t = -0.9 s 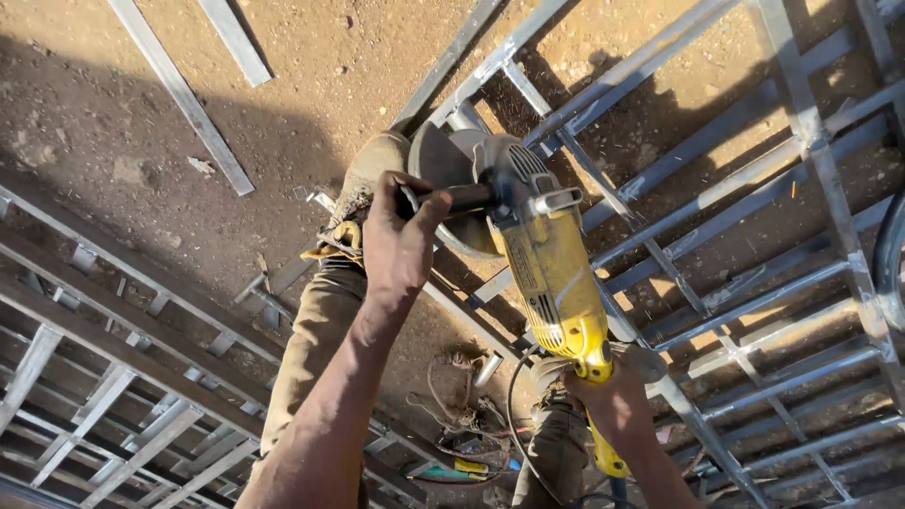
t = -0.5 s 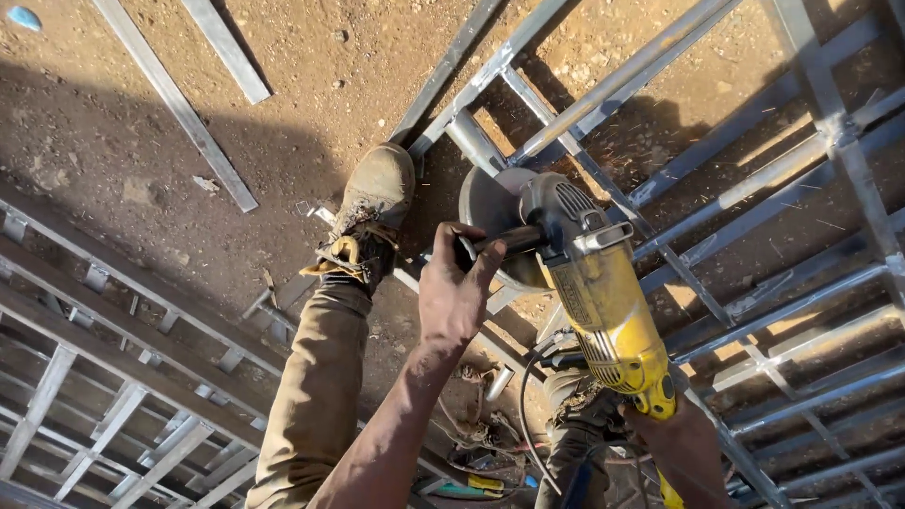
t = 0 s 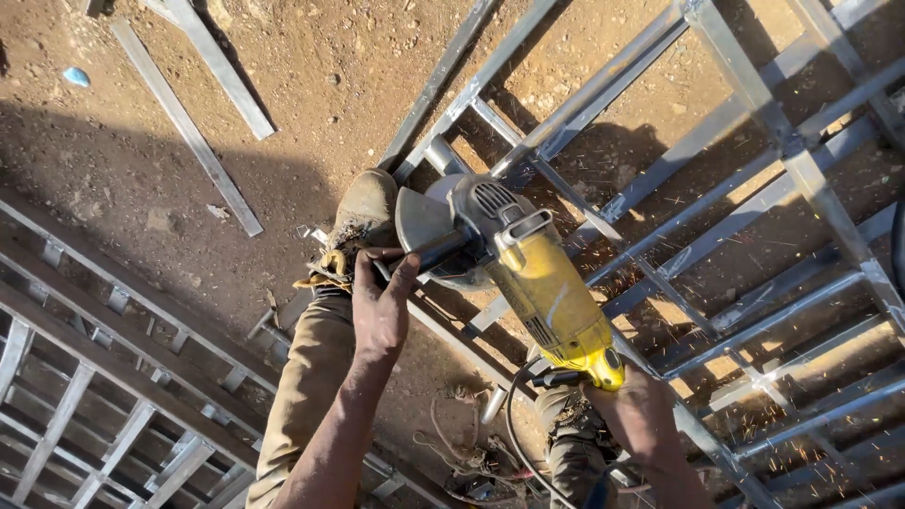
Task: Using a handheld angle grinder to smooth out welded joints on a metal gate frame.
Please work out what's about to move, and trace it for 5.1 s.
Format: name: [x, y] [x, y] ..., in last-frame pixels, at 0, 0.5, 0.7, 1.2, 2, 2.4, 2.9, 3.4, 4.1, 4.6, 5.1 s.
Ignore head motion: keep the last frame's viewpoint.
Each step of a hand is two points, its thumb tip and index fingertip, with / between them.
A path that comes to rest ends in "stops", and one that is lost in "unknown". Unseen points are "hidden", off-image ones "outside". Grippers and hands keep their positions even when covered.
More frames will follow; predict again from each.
yellow angle grinder: [537, 279] [590, 317] [596, 306] [500, 233] [482, 263] [469, 244] [487, 237] [455, 177] [386, 107] [343, 153] [448, 252]
left hand: [412, 259]/[400, 260] [469, 315]/[457, 316] [474, 302]/[462, 299] [363, 216]/[363, 220] [347, 267]/[346, 282] [393, 302]/[404, 303] [395, 290]/[402, 292] [320, 141]/[325, 145] [272, 146]/[285, 165] [345, 279]/[368, 286] [311, 321]/[299, 324]
right hand: [590, 391]/[609, 383] [658, 422]/[675, 428] [648, 421]/[682, 422] [560, 345]/[581, 339] [554, 364]/[573, 362] [567, 319]/[576, 293] [574, 321]/[611, 311] [562, 290]/[590, 290] [550, 157]/[574, 141] [363, 57]/[389, 49] [611, 460]/[644, 389]

